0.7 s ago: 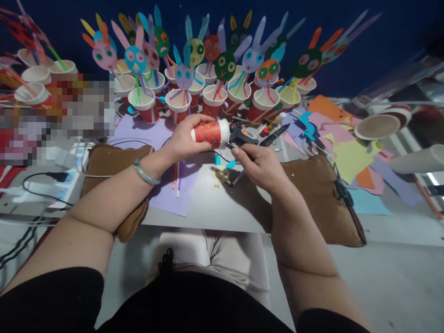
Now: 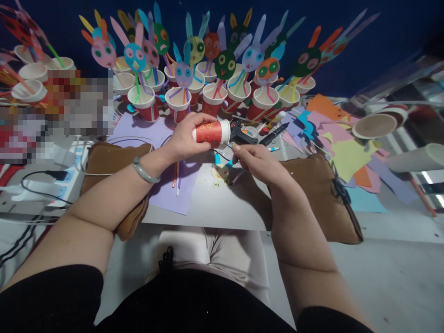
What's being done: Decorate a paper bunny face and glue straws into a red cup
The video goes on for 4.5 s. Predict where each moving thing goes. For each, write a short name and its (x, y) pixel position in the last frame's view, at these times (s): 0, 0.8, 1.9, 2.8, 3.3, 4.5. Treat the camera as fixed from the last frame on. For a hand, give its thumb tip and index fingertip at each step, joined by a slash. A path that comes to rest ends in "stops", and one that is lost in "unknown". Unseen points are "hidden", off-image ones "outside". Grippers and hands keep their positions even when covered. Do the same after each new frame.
red paper cup: (212, 132) (214, 136) (214, 136) (220, 142) (224, 150) (216, 154)
small dark scissors: (233, 146) (233, 151) (234, 146) (245, 147) (239, 147) (230, 152)
left hand: (208, 146)/(216, 122) (206, 148)/(218, 128) (214, 150)/(215, 128) (228, 152)/(224, 113) (228, 149)/(219, 143) (217, 152)/(215, 139)
right hand: (230, 144)/(234, 165) (229, 145)/(237, 167) (232, 144)/(241, 162) (233, 148)/(242, 155) (229, 150)/(238, 157) (223, 154)/(232, 159)

